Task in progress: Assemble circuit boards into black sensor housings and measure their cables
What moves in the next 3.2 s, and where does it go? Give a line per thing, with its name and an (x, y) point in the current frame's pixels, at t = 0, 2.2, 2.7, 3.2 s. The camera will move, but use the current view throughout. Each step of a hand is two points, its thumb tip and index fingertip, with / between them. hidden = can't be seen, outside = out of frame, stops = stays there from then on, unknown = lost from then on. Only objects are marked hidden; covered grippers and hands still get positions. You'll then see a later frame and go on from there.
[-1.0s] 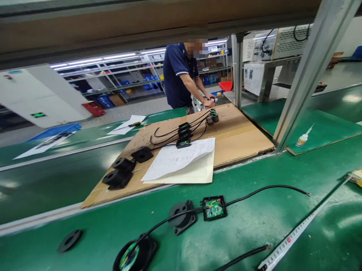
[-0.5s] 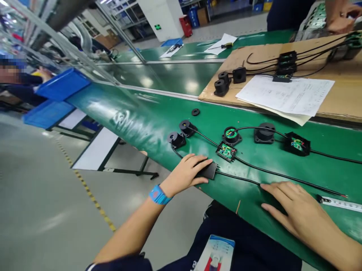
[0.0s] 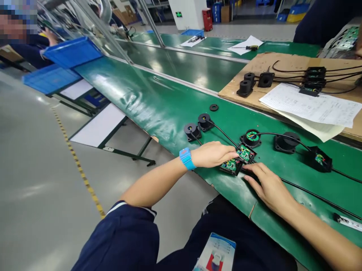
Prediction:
black cabled sensor assembly with circuit board box: (231, 166) (255, 174) (301, 215) (311, 217)
left hand: (239, 156)/(231, 160) (206, 140)/(208, 140) (307, 239)/(319, 216) (345, 242)/(327, 220)

